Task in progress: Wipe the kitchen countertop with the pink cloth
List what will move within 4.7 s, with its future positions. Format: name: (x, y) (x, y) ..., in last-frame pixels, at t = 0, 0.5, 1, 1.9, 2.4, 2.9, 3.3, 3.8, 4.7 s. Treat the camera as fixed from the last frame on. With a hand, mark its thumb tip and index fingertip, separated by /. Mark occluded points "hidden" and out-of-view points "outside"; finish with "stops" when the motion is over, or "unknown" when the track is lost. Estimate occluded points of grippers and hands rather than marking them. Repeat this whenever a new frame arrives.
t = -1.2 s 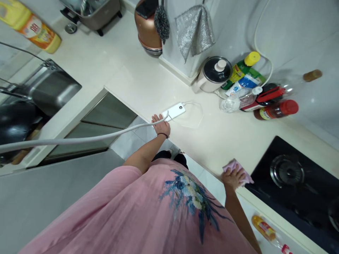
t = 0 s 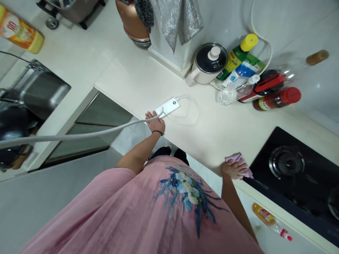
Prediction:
pink cloth: (239, 165) (209, 148) (255, 139) (263, 124) (244, 157) (225, 151) (240, 116) (213, 147) (205, 119)
right hand: (233, 160)/(242, 160) (201, 152)/(203, 144) (247, 136)/(256, 135) (252, 124)/(261, 119) (235, 156)/(243, 152) (216, 151)/(221, 145) (231, 115)/(238, 112) (205, 150)/(207, 143) (198, 124)/(200, 115)

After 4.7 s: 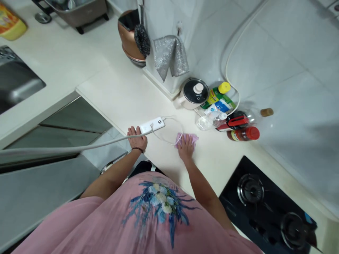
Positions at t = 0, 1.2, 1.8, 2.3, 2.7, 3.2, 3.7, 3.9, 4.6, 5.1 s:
pink cloth: (186, 140) (194, 171) (166, 158) (203, 194) (212, 186) (211, 180) (210, 183) (222, 168) (195, 143) (217, 185)
right hand: (180, 144)/(182, 136) (185, 173)/(190, 166) (158, 162)/(162, 152) (195, 191)/(201, 185) (204, 181)/(212, 179) (203, 176)/(211, 172) (201, 179)/(208, 174) (214, 165)/(220, 161) (187, 143)/(193, 136) (210, 179)/(219, 178)

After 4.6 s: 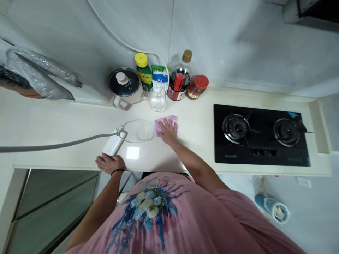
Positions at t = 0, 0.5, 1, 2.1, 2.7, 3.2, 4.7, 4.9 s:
pink cloth: (166, 126) (207, 146) (157, 151) (163, 155) (190, 153) (180, 148) (158, 135) (149, 119)
left hand: (114, 157)/(103, 153) (114, 157)/(103, 153) (116, 157)/(104, 152) (105, 157)/(100, 150) stops
right hand: (160, 131)/(161, 121) (199, 145)/(206, 139) (152, 158)/(153, 147) (156, 161)/(157, 151) (181, 155)/(187, 147) (174, 153)/(174, 144) (152, 143)/(150, 134) (143, 125)/(143, 115)

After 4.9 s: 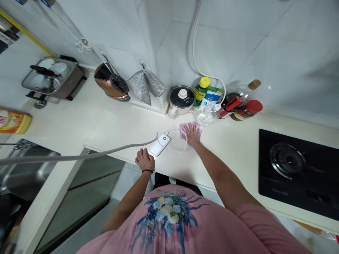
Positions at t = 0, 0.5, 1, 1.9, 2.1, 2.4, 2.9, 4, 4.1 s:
pink cloth: (190, 131) (185, 131) (204, 171) (182, 127) (180, 136) (181, 164) (246, 166) (244, 171) (246, 175)
right hand: (184, 135)/(185, 126) (178, 135)/(180, 126) (198, 177)/(195, 167) (176, 132)/(178, 123) (173, 140)/(174, 131) (175, 170)/(172, 159) (235, 162)/(242, 158) (234, 168)/(240, 161) (234, 172)/(242, 165)

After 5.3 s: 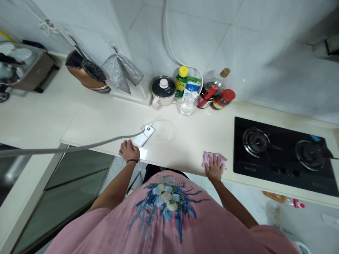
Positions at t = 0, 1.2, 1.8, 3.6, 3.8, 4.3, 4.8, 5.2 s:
pink cloth: (215, 161) (218, 150) (218, 150) (212, 148) (188, 147) (190, 139) (189, 113) (164, 116)
clear plastic bottle: (189, 104) (189, 104) (188, 108) (207, 118) stops
right hand: (206, 164)/(208, 155) (203, 136)/(209, 131) (184, 113)/(191, 102) (209, 145)/(216, 139) (183, 153)/(186, 145) (184, 144)/(187, 135) (182, 114)/(187, 108) (159, 120)/(161, 111)

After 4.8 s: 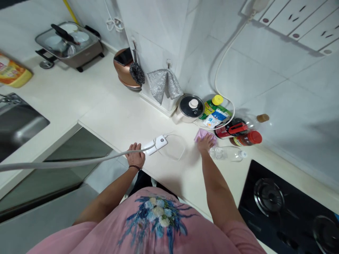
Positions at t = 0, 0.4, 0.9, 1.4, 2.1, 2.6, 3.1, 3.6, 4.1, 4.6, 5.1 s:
pink cloth: (206, 138) (181, 131) (206, 138) (210, 170) (191, 162) (236, 170) (215, 153) (240, 162) (207, 152) (227, 175) (208, 174)
clear plastic bottle: (227, 153) (227, 153) (227, 153) (227, 153) (227, 153) (227, 153) (209, 143) (198, 137) stops
right hand: (198, 137)/(205, 132) (174, 134)/(179, 126) (200, 137)/(207, 133) (204, 172)/(210, 165) (185, 167)/(187, 158) (233, 166)/(237, 163) (206, 151)/(206, 148) (234, 160)/(238, 157) (200, 153)/(205, 148) (220, 176)/(225, 171) (201, 175)/(207, 169)

